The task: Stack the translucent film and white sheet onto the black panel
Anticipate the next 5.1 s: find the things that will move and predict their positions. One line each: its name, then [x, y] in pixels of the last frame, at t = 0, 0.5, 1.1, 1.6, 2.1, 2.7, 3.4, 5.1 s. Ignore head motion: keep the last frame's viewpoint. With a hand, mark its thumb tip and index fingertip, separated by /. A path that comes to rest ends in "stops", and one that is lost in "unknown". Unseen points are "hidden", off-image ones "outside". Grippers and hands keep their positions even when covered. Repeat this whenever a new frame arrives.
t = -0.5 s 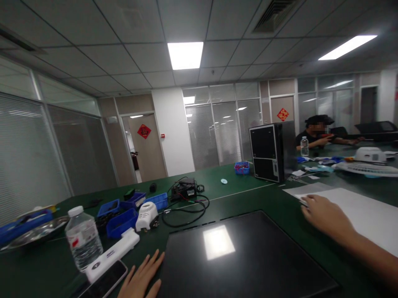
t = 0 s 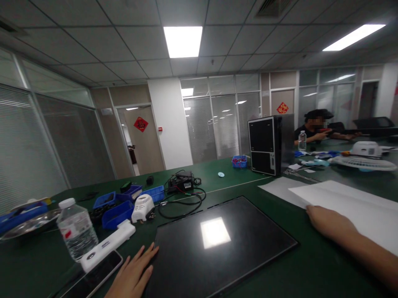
translucent film sheet: [354, 211] [264, 228] [231, 244] [228, 248] [228, 248] [228, 248] hidden hidden
white sheet: [362, 217] [362, 217] [362, 217] [362, 217] [345, 210] [240, 248] [227, 257] [224, 255]
left hand: [150, 266]/[156, 249] [138, 268]/[153, 246] [154, 268]/[160, 247] [155, 265]/[158, 250] [156, 268]/[160, 249] [156, 270]/[159, 251] [156, 269]/[159, 250] [152, 271]/[159, 251]
right hand: [308, 213]/[311, 219] [261, 255]/[250, 252] outside/[232, 283] [276, 217]/[271, 201] [306, 210]/[304, 215] [257, 254]/[248, 247] [256, 257]/[252, 257] [291, 212]/[290, 207]

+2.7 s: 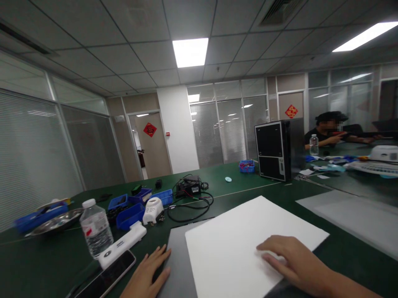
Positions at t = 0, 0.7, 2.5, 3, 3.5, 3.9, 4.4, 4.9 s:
white sheet: [249, 244] [237, 253] [234, 253] stops
translucent film sheet: [356, 218] [356, 218] [357, 223] [292, 236] [263, 240] [234, 249] stops
right hand: [267, 258]/[257, 252] [265, 262]/[261, 262] [302, 219]/[302, 214] [273, 251]/[260, 233] [280, 233]/[279, 235] [273, 249]/[265, 243] [277, 244]/[266, 233] unknown

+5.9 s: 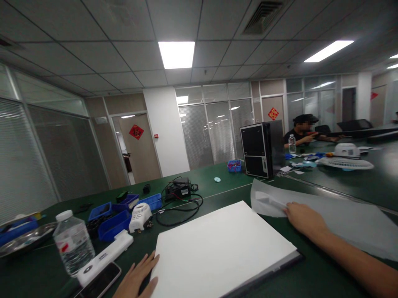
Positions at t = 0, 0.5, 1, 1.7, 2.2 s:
translucent film sheet: [325, 215] [251, 235] [224, 247] [222, 248] [220, 249]
right hand: [286, 210]/[290, 215] [251, 235]/[246, 223] [261, 220]/[261, 209] [260, 227]/[257, 217] [260, 218]/[265, 226]

